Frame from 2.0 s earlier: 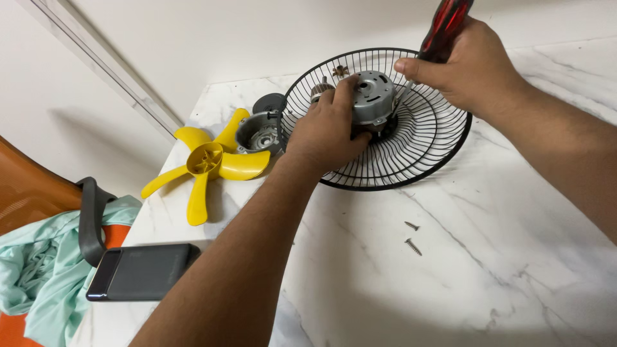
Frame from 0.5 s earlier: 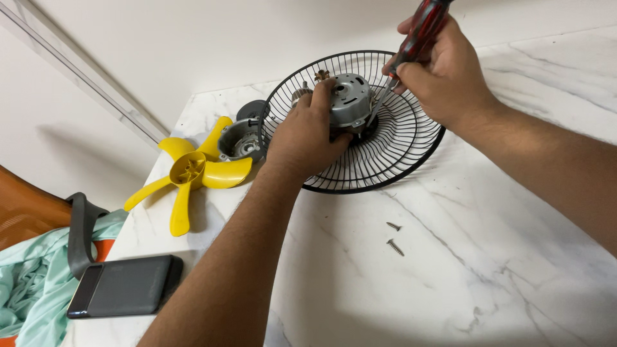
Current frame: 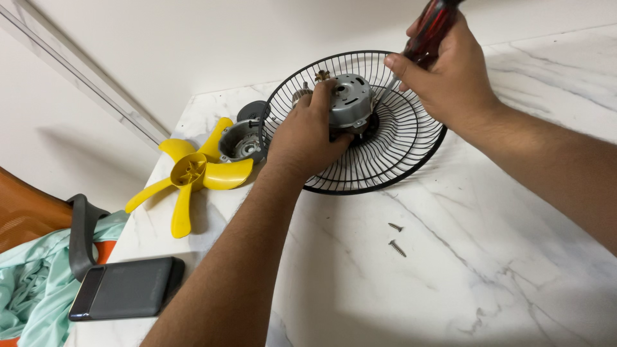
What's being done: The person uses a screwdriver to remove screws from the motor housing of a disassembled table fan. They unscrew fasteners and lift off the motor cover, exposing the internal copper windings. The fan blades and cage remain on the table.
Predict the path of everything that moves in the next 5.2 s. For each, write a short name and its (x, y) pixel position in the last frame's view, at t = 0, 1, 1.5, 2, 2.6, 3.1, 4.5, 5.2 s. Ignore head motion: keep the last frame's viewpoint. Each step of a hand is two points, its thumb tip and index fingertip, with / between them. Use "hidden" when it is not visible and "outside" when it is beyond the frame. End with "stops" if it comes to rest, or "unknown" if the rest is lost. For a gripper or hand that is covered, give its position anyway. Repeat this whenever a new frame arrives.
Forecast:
right hand: (393, 59)/(418, 30) (393, 57)/(425, 16) (415, 59)/(427, 23) (402, 54)/(427, 21) (416, 54)/(427, 12) (404, 58)/(428, 28) (412, 50)/(428, 14) (407, 47)/(433, 12)

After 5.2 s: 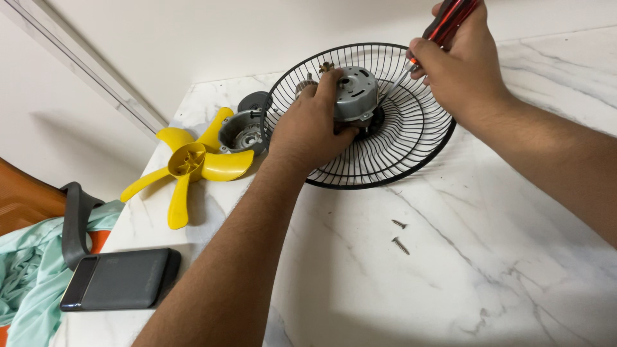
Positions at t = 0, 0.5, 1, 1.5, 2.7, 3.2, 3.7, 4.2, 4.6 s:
red and black screwdriver: (428, 40) (430, 35) (430, 33) (429, 35) (421, 38) (419, 39) (414, 37) (423, 37) (423, 37)
right hand: (415, 39)/(443, 4) (430, 38)/(444, 8) (412, 41)/(443, 5) (413, 43)/(442, 9) (407, 48)/(427, 19) (404, 48)/(422, 22) (407, 50)/(427, 21) (408, 44)/(425, 21) (406, 45)/(424, 19)

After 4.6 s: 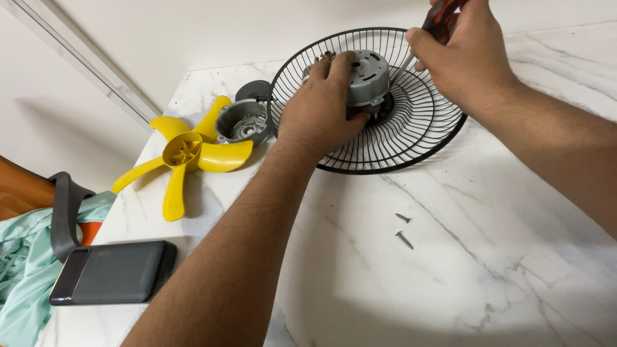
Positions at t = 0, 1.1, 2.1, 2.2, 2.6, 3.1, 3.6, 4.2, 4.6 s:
red and black screwdriver: (433, 26) (430, 26) (406, 63) (406, 60) (415, 55) (414, 56) (422, 54) stops
left hand: (362, 121)/(346, 55) (360, 120)/(342, 53) (365, 120)/(345, 54) (367, 120)/(346, 54) (373, 116)/(351, 47) stops
right hand: (416, 34)/(434, 8) (411, 33)/(427, 19) (411, 38)/(403, 43) (410, 36)/(405, 43) (428, 40)/(416, 51) (424, 35)/(416, 48) (440, 33)/(424, 47) (444, 32)/(432, 46) unknown

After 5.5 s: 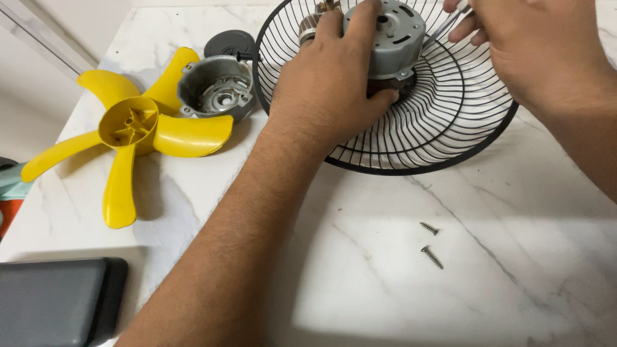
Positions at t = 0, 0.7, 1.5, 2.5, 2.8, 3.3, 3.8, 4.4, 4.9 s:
red and black screwdriver: (453, 17) (459, 18) (452, 18) (463, 8) (462, 7) (467, 7) (460, 14) outside outside
right hand: outside/(456, 4) outside outside outside outside outside outside outside outside

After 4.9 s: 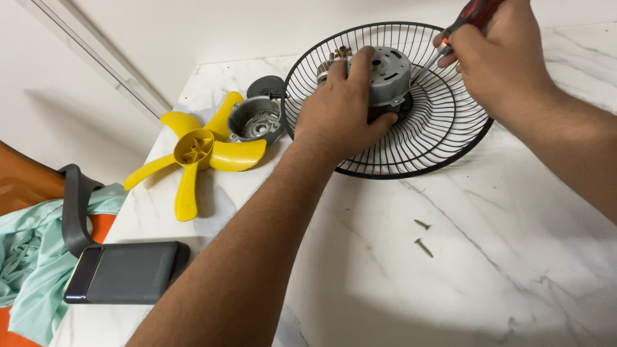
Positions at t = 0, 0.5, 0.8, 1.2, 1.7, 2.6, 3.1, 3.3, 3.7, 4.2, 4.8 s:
red and black screwdriver: (464, 20) (463, 21) (459, 23) (454, 23) (439, 46) (433, 48) (446, 31) (455, 25) (456, 23) (458, 24) (452, 26)
right hand: (457, 28)/(459, 12) (460, 31)/(453, 17) (441, 27)/(453, 24) (447, 32)/(449, 28) (443, 26)/(441, 31) (435, 24)/(434, 32) (442, 36)/(434, 29) (444, 28)/(439, 32) (441, 25)/(440, 32) (442, 29)/(442, 36) (452, 23)/(439, 27)

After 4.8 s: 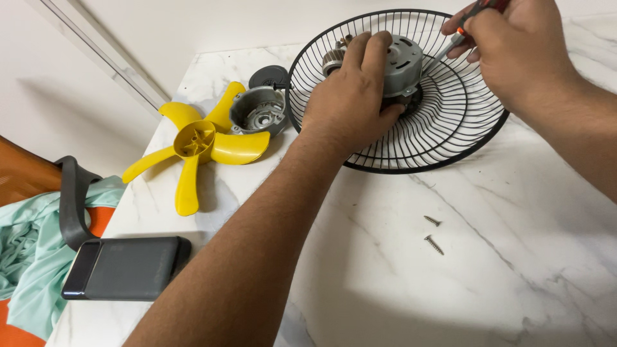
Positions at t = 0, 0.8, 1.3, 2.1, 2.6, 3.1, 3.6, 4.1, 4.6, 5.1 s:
left hand: (396, 110)/(382, 37) (395, 112)/(384, 40) (395, 112)/(386, 41) (399, 114)/(385, 42) (402, 115)/(385, 40) (393, 127)/(390, 39) (393, 118)/(390, 46) stops
right hand: (472, 11)/(457, 15) (457, 9)/(464, 17) (476, 20)/(468, 8) (466, 16)/outside (480, 19)/(466, 11) (484, 25)/outside (470, 16)/(475, 8) (476, 15)/(468, 11) (474, 21)/(463, 16) (469, 18)/(464, 24)

